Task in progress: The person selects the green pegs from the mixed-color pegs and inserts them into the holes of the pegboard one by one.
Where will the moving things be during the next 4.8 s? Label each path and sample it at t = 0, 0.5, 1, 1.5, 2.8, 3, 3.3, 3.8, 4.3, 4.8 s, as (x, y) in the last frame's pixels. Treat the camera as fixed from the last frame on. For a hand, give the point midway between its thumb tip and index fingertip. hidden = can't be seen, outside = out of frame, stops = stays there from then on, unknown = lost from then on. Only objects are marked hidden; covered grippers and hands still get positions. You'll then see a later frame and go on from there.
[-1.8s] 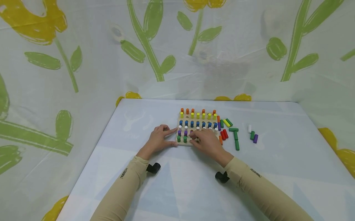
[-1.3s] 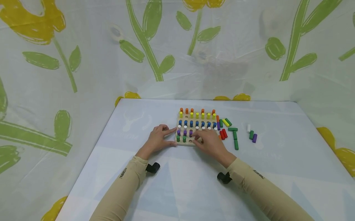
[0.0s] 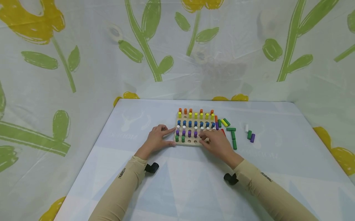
right hand: (198, 140) (201, 141) (205, 140) (209, 141) (221, 141) (223, 140) (228, 141) (233, 140) stops

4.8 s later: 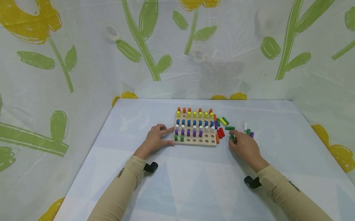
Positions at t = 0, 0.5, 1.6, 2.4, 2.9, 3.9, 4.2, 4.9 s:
green wooden peg: (233, 139) (233, 138) (230, 136) (226, 134) (222, 134) (215, 135) (212, 135) (208, 135)
right hand: (229, 139) (229, 139) (226, 137) (222, 136) (219, 136) (211, 136) (209, 137) (204, 137)

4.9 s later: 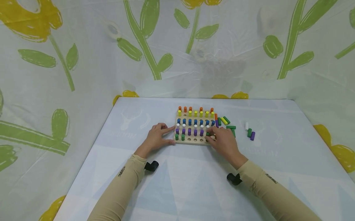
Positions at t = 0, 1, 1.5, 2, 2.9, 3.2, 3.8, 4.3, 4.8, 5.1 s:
green wooden peg: (209, 134) (202, 135) (198, 135) (194, 136) (190, 136) stops
right hand: (205, 136) (198, 137) (194, 137) (191, 137) (187, 137) (189, 137) (193, 138) (198, 138) (202, 138) (204, 137)

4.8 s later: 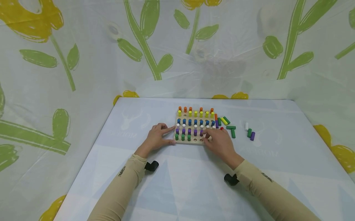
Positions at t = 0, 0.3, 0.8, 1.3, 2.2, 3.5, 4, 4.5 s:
right hand: (202, 138) (204, 137) (208, 137) (212, 136) (219, 135) (230, 132) stops

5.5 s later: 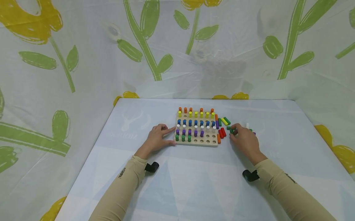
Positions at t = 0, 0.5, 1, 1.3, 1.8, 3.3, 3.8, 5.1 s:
green wooden peg: (233, 132) (233, 132) (232, 131) (231, 131) (229, 130) (221, 132) (219, 133) (213, 135)
right hand: (231, 134) (230, 133) (230, 132) (229, 132) (227, 132) (218, 134) (217, 135) (210, 136)

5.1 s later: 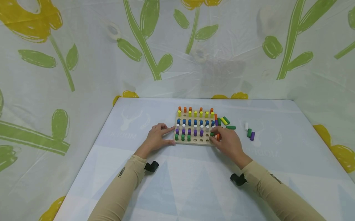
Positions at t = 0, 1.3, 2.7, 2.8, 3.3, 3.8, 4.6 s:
green wooden peg: (213, 134) (208, 135) (201, 136) (200, 136) (198, 136) stops
right hand: (210, 136) (204, 137) (198, 138) (198, 138) (195, 138) stops

